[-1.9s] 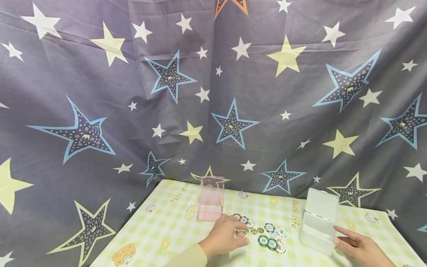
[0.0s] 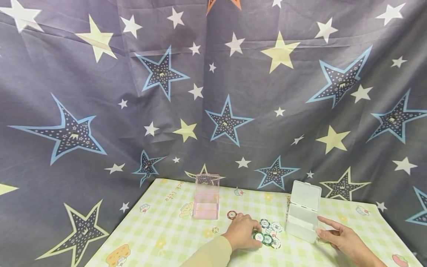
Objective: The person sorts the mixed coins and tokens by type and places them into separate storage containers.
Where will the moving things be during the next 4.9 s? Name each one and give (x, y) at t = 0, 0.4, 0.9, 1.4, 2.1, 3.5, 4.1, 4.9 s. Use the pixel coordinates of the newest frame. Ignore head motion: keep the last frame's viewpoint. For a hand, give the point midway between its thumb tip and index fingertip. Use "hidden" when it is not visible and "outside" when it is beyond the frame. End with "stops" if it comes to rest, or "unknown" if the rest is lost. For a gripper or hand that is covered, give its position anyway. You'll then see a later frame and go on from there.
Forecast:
green poker chip: (259, 237) (261, 239) (263, 240) (263, 244) (263, 242) (287, 220) (301, 226) (301, 226)
left hand: (256, 238) (257, 239) (255, 237) (255, 240) (256, 236) (279, 217) (278, 214) (268, 225)

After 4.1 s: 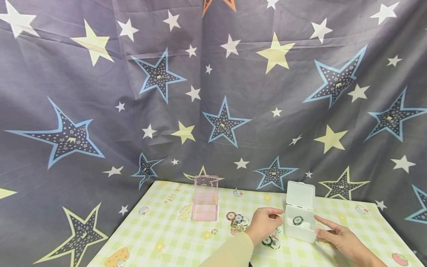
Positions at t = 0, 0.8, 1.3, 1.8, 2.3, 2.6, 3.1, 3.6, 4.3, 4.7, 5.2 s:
dark green poker chip: (267, 240) (267, 240) (267, 240) (266, 239) (266, 239) (266, 239) (267, 240) (267, 240) (270, 236) (271, 231) (277, 222)
left hand: (277, 215) (267, 225) (262, 237) (262, 239) (262, 240) (261, 238) (259, 239) (261, 238) (263, 233) (264, 229) (269, 220)

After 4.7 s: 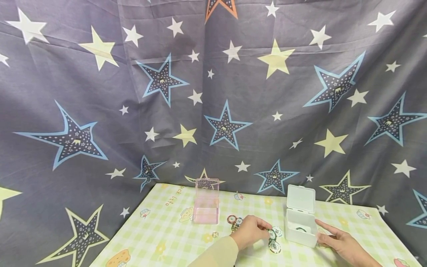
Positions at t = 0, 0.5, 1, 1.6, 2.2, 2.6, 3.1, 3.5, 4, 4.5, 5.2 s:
dark green poker chip: (272, 234) (278, 225) (285, 225) (288, 224) (289, 225) (296, 227) hidden hidden hidden hidden hidden
left hand: (265, 232) (270, 223) (277, 223) (280, 221) (281, 221) (281, 221) (273, 236) (272, 244) (271, 246) (269, 246) (269, 243)

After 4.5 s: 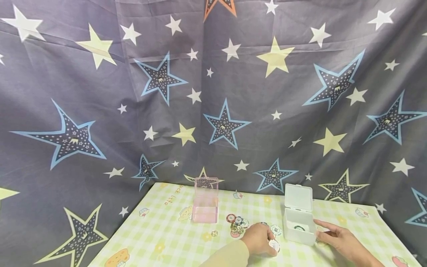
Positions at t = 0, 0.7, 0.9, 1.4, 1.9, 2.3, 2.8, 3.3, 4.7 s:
white poker chip: (274, 245) (276, 246) (276, 246) (274, 221) (281, 220) (287, 221) (289, 223) (295, 227) hidden
left hand: (268, 245) (268, 242) (269, 242) (266, 221) (272, 218) (278, 219) (281, 221) (284, 221) (256, 222)

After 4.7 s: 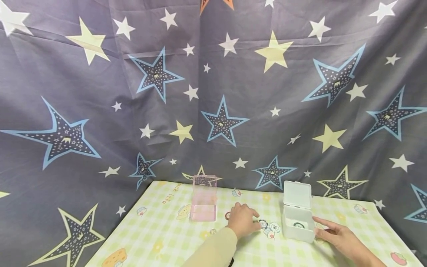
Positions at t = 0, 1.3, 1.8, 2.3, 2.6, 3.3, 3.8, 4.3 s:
black and white poker chip: (263, 224) (263, 224) (264, 225) (263, 227) (263, 225) (271, 213) (279, 217) (281, 217)
left hand: (254, 220) (258, 224) (259, 223) (258, 223) (256, 221) (263, 210) (271, 214) (273, 215)

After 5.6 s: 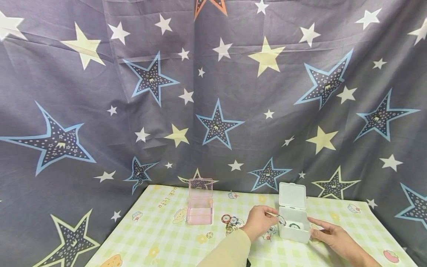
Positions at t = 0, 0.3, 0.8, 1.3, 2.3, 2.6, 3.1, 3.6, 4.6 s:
white poker chip: (272, 230) (272, 230) (272, 230) (272, 230) (270, 231) (270, 232) (270, 232) (268, 231) (279, 220)
left hand: (272, 216) (271, 216) (266, 222) (266, 226) (265, 230) (262, 229) (261, 230) (261, 228) (271, 218)

